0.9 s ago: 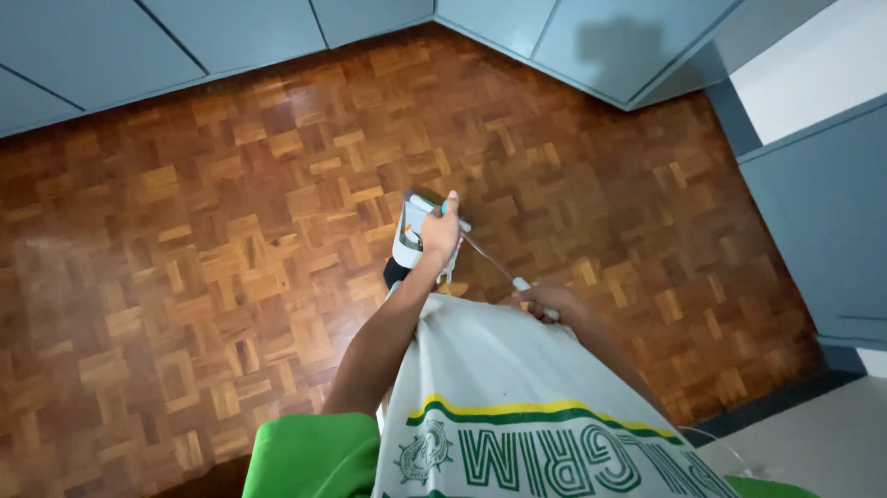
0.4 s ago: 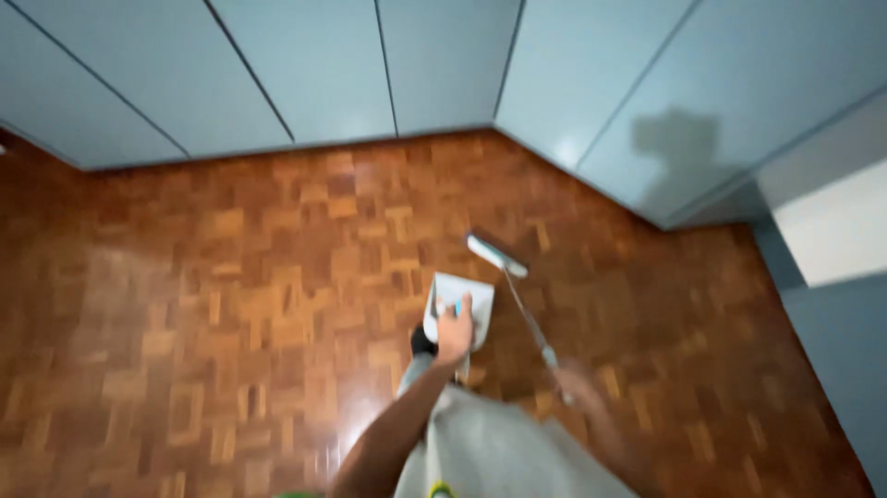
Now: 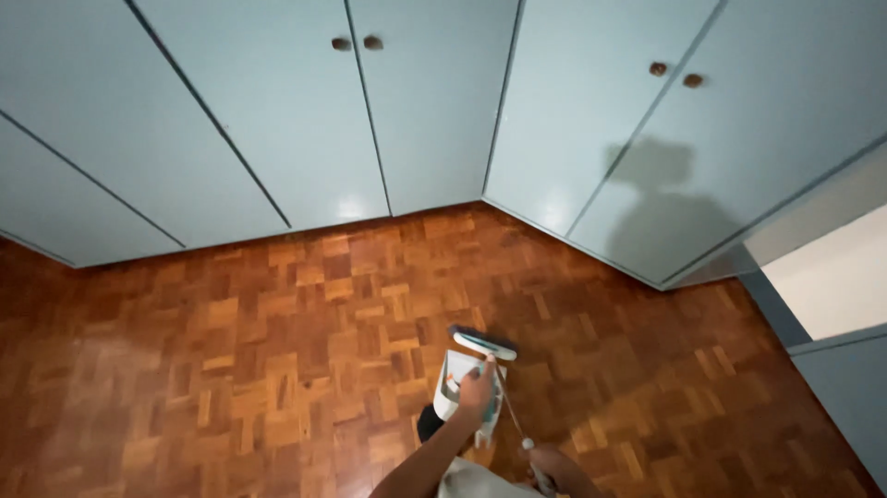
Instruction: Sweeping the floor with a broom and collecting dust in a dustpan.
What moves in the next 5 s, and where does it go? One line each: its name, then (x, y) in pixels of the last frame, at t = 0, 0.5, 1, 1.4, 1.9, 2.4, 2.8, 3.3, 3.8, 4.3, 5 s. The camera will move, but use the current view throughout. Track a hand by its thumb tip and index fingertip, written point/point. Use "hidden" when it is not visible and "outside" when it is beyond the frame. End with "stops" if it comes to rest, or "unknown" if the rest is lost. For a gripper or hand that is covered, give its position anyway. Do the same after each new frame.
white and teal broom: (499, 379) (493, 389) (469, 300) (434, 270) (425, 285) (373, 290) (331, 293) (271, 298) (274, 266) (207, 260) (203, 262)
white long-handled dustpan: (463, 383) (442, 356) (428, 302) (423, 266) (400, 283) (356, 310) (308, 323) (243, 302) (222, 266) (207, 260) (169, 278)
left hand: (488, 359)/(492, 383) (479, 335)/(485, 358) (460, 297)/(464, 321) (441, 269)/(454, 282) (409, 256)/(422, 265) (363, 268)/(379, 270) (313, 287)/(335, 289) (253, 278)/(279, 278) (214, 255)/(239, 251) (208, 253)/(231, 250) (178, 246)/(201, 249)
right hand: (524, 452)/(524, 462) (519, 443)/(521, 456) (511, 372)/(511, 379) (506, 308)/(503, 310) (487, 299)/(493, 302) (457, 290)/(463, 298) (403, 291)/(406, 295) (333, 285)/(333, 287) (325, 233)/(326, 236) (270, 240)/(272, 244) (266, 220)/(275, 224)

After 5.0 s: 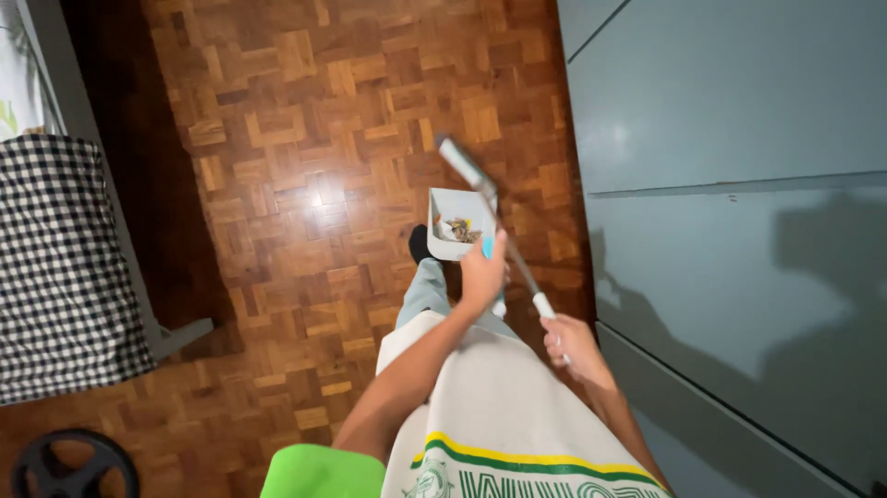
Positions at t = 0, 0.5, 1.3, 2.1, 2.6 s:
white and teal broom: (499, 225) (504, 145) (476, 178) (494, 10) (497, 23)
white long-handled dustpan: (460, 225) (439, 196) (428, 147) (447, 32) outside
left hand: (502, 234)/(502, 256) (507, 230)/(490, 249) (507, 142)/(492, 168) (520, 14)/(504, 50) (508, 9)/(495, 28)
right hand: (547, 320)/(544, 321) (520, 217)/(523, 222) (527, 277)/(534, 287) (548, 93)/(550, 102) (550, 93)/(556, 106)

